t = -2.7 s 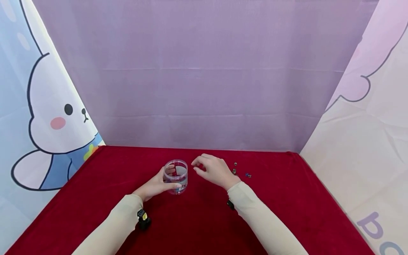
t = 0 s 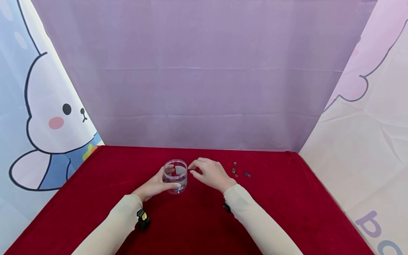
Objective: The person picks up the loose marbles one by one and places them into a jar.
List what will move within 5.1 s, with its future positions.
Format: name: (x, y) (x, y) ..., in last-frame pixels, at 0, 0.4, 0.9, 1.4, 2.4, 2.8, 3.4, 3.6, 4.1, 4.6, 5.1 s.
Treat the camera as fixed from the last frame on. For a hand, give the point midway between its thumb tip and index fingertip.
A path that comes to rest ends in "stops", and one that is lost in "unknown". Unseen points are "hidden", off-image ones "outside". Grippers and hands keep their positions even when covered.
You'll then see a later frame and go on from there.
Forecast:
right hand: (189, 172) (195, 173) (204, 174) (213, 174) (235, 178) (246, 179) stops

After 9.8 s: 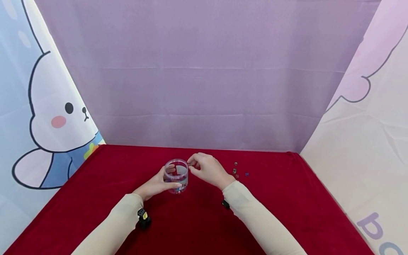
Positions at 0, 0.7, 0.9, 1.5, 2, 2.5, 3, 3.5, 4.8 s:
right hand: (187, 167) (181, 169) (181, 170) (184, 168) (189, 168) (201, 168) (217, 170) (230, 170) (246, 174)

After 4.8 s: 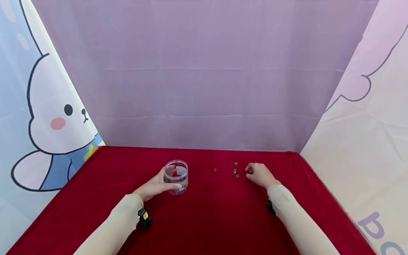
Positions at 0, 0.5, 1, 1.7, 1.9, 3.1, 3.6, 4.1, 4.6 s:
blue glass marble: (247, 174) (247, 174) (247, 174) (247, 174) (246, 174) (235, 165) (227, 163) (219, 163) (210, 162)
right hand: (245, 175) (245, 175) (245, 176) (245, 176) (245, 176) (232, 167) (225, 165) (217, 165) (209, 165)

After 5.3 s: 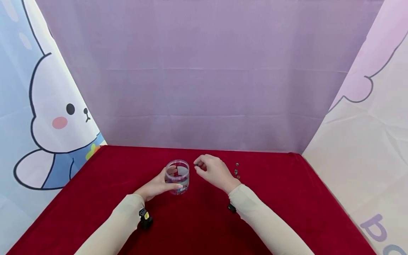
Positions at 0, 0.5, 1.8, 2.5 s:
blue glass marble: (196, 165) (186, 168) hidden hidden
right hand: (193, 168) (184, 170) (173, 173) (176, 171)

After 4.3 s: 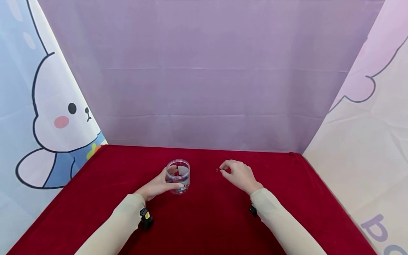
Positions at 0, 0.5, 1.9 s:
right hand: (220, 172) (231, 174) (236, 178)

